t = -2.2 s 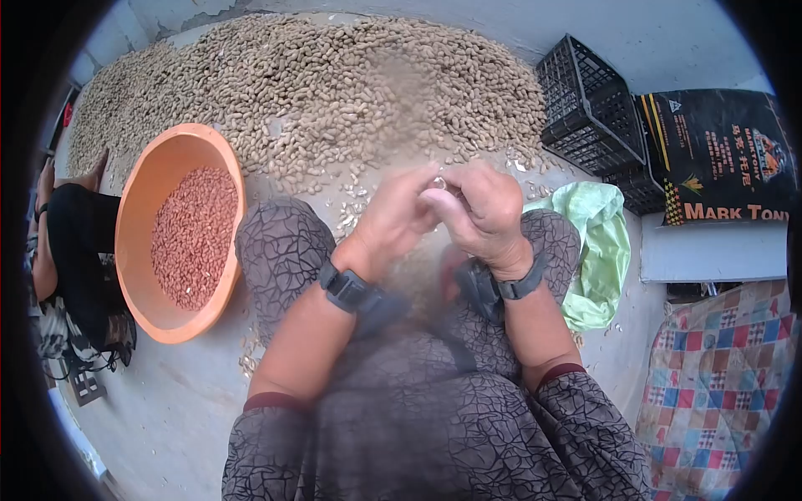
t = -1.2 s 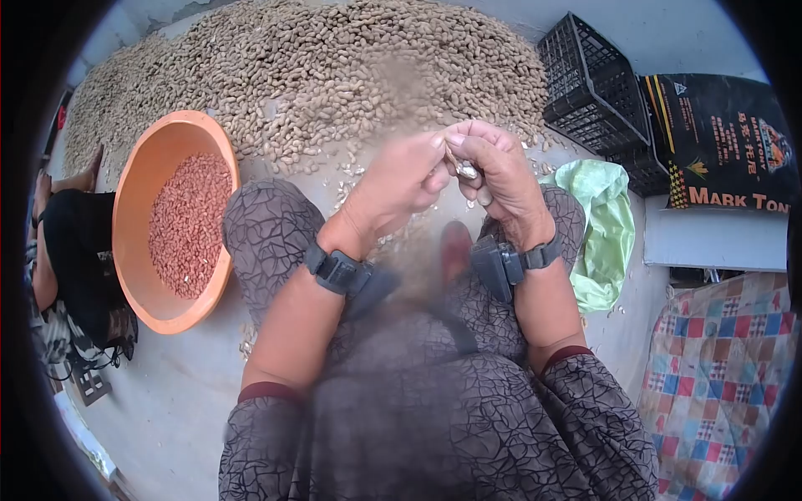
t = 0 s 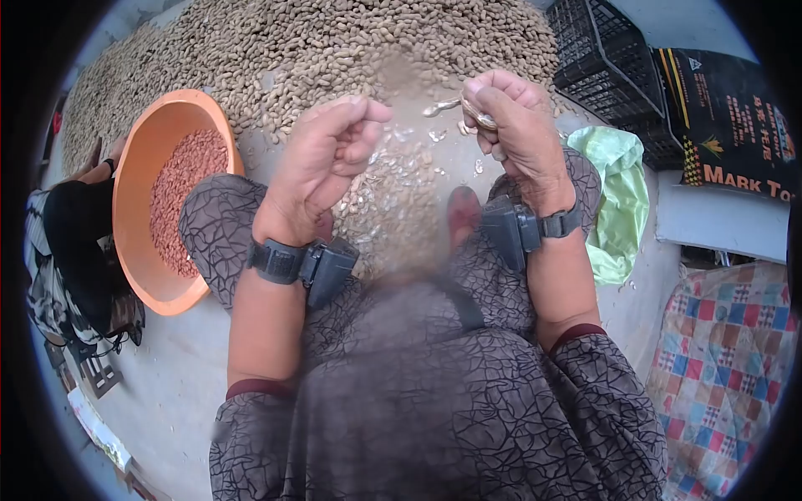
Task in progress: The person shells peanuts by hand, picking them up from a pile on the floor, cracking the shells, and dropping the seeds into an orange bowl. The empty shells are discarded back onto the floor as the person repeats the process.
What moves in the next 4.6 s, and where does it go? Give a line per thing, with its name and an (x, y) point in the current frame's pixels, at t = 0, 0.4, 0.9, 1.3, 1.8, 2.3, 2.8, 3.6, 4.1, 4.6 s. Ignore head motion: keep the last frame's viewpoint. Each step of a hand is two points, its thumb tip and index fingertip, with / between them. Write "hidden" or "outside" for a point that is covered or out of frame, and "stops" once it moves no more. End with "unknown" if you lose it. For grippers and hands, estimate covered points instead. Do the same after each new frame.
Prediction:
peanut pod: hidden (461, 136) (429, 119) (430, 111) (430, 112) hidden hidden (416, 96) (409, 102) (401, 112)
left hand: (364, 107)/(388, 111) (439, 130)/(453, 151) (417, 118)/(430, 130) (412, 110)/(431, 120) (422, 109)/(452, 113) (442, 111)/(460, 136) (432, 98)/(463, 115) (402, 80)/(431, 87) (394, 101)/(412, 102) (399, 121)/(400, 121)
right hand: (470, 82)/(464, 103) (471, 60)/(440, 78) (484, 54)/(441, 55) (427, 119)/(421, 101) (420, 120)/(410, 104) (429, 109)/(413, 113) (439, 98)/(418, 111) (424, 89)/(423, 93) (416, 100)/(419, 117) (405, 115)/(402, 118)

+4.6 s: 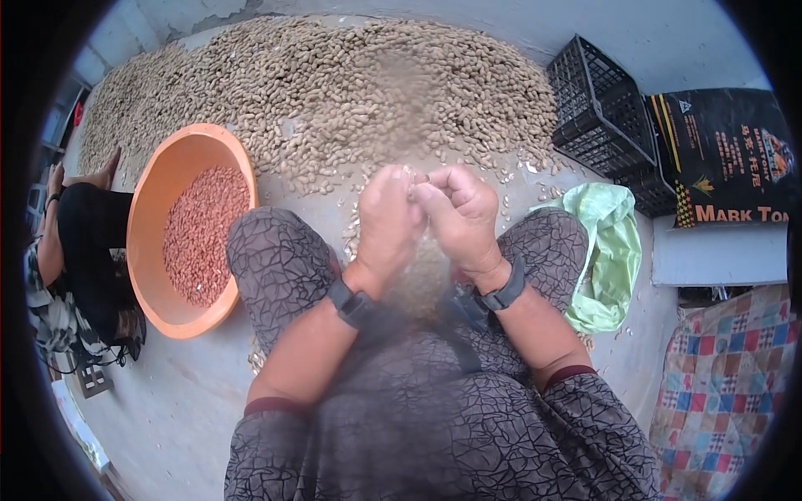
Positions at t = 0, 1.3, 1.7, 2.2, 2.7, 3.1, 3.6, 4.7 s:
pile of empty peanut shells: (420, 276) (420, 276) (420, 276) (353, 229) (370, 256) (385, 280) (385, 279) (411, 294)
left hand: (413, 189)/(414, 189) (268, 145)/(298, 143) (225, 91)/(262, 90) (171, 118)/(204, 102) (197, 117)/(172, 137) (218, 117)/(185, 140) (211, 109)/(202, 125) (201, 101)/(218, 98)
right hand: (420, 187)/(418, 190) (452, 188)/(460, 193) (402, 229)/(401, 226) (379, 214)/(375, 199) (389, 266)/(380, 251) (437, 293)/(439, 288) (415, 248)/(419, 249) (431, 182)/(431, 187)

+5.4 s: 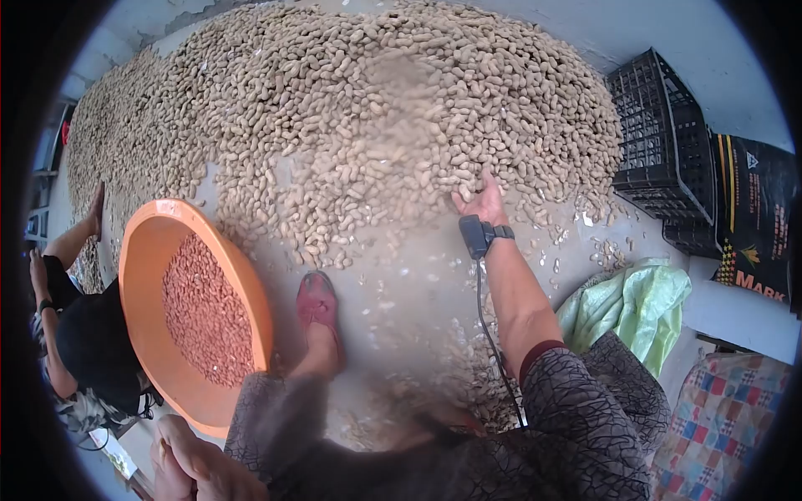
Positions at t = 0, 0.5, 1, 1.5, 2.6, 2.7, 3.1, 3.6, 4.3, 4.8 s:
handful of red peanut kernels: hidden hidden outside (105, 405) hidden hidden hidden hidden hidden hidden
handful of unshelled peanuts: (469, 185) (455, 221) (451, 291) (488, 353) (605, 500) (630, 487) (684, 460) hidden (680, 499) (678, 500)
peanut pod: hidden hidden hidden hidden outside outside hidden hidden outside (701, 482)
left hand: (148, 438)/(190, 462) (166, 473)/(191, 490) outside (75, 367)/(80, 369) outside outside unknown
right hand: (484, 166)/(464, 169) (470, 200)/(447, 186) (451, 269)/(418, 252) (503, 316)/(451, 324) (679, 443)/outside (695, 430)/(640, 488) (732, 417)/(718, 427) unknown

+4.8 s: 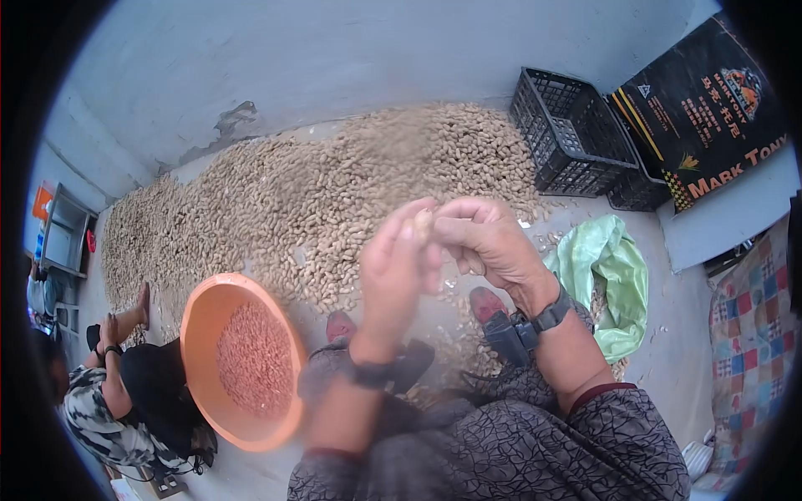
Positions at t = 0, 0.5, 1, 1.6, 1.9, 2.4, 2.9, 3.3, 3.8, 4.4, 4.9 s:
handful of unshelled peanuts: (466, 259) (455, 252) (432, 255) (424, 238) (433, 234) (447, 228) (446, 253) (441, 227) (451, 249) (457, 257) hidden
peanut pod: (424, 223) (421, 220) (406, 223) (389, 229) (395, 232) (408, 224) (387, 207) hidden hidden hidden hidden
peanut pod: hidden hidden hidden hidden hidden hidden hidden (408, 219) (420, 216) (426, 230) (417, 228)
left hand: (411, 225)/(432, 210) (415, 226)/(426, 204) (397, 229)/(412, 212) (371, 220)/(395, 222) (376, 214)/(395, 234) (393, 219)/(408, 232) (374, 210)/(394, 214) (389, 215)/(400, 217) (418, 221)/(417, 220) (436, 232)/(422, 230) (406, 228)/(416, 247)
right hand: (439, 219)/(436, 234) (429, 214)/(427, 226) (409, 223)/(408, 233) (394, 233)/(393, 236) (401, 242)/(412, 240) (418, 228)/(420, 229) (420, 235)/(424, 239) (413, 232)/(411, 223) (425, 209)/(425, 220) (428, 210)/(431, 234) (424, 228)/(426, 242)

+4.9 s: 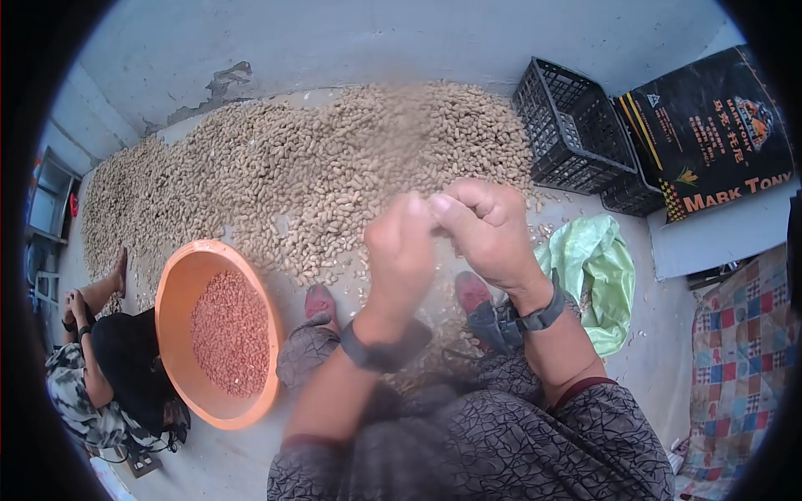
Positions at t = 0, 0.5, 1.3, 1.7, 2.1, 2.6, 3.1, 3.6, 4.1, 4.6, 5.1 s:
handful of unshelled peanuts: hidden hidden (468, 217) (473, 220) (478, 223) (466, 238) (469, 219) (473, 197) (465, 248) (459, 256) (470, 255)
peanut pod: (429, 204) (416, 217) (429, 209) (428, 218) hidden hidden hidden hidden hidden hidden hidden
peanut pod: hidden hidden hidden hidden hidden (446, 194) (440, 199) (443, 210) (430, 207) (429, 201) (442, 206)
left hand: (416, 202)/(425, 225) (384, 183)/(405, 204) (424, 204)/(440, 213) (411, 196)/(433, 218) (402, 192)/(422, 193) (442, 202)/(445, 195) (432, 197)/(449, 202) (433, 204)/(449, 201) (421, 198)/(441, 197) (435, 200)/(458, 192) (432, 208)/(463, 218)
right hand: (438, 205)/(437, 220) (430, 218)/(426, 217) (443, 218)/(439, 199) (443, 222)/(434, 208) (465, 192)/(453, 206) (452, 188)/(441, 183) (448, 196)/(436, 181) (444, 188)/(438, 180) (442, 190)/(434, 193) (423, 209)/(406, 205) (439, 208)/(424, 211)

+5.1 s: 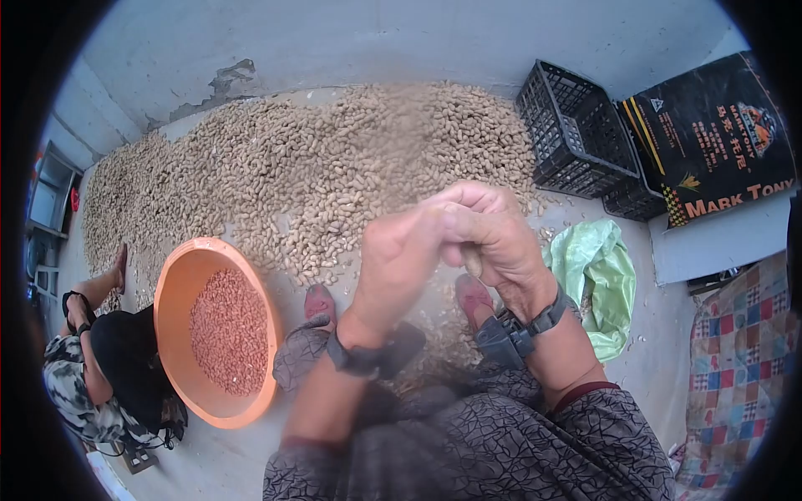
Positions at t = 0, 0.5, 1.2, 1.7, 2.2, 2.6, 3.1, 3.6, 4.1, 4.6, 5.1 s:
peanut pod: (445, 209) (445, 203) (434, 203) (427, 203) (418, 209) (412, 209) (411, 201) (421, 202) (406, 187) hidden hidden
left hand: (435, 212)/(466, 222) (439, 211)/(463, 188) (422, 202)/(454, 207) (421, 207)/(441, 187) (411, 208)/(431, 198) (403, 203)/(423, 196) (390, 192)/(415, 200) (400, 185)/(422, 208) (395, 185)/(414, 194) (424, 194)/(426, 200) (425, 203)/(424, 213)
right hand: (442, 211)/(427, 213) (436, 211)/(434, 222) (424, 209)/(424, 226) (437, 202)/(435, 216) (428, 210)/(428, 220) (427, 207)/(420, 217) (418, 208)/(418, 213) (434, 207)/(440, 207) (450, 202)/(450, 212) (434, 212)/(429, 219) (438, 218)/(430, 229)

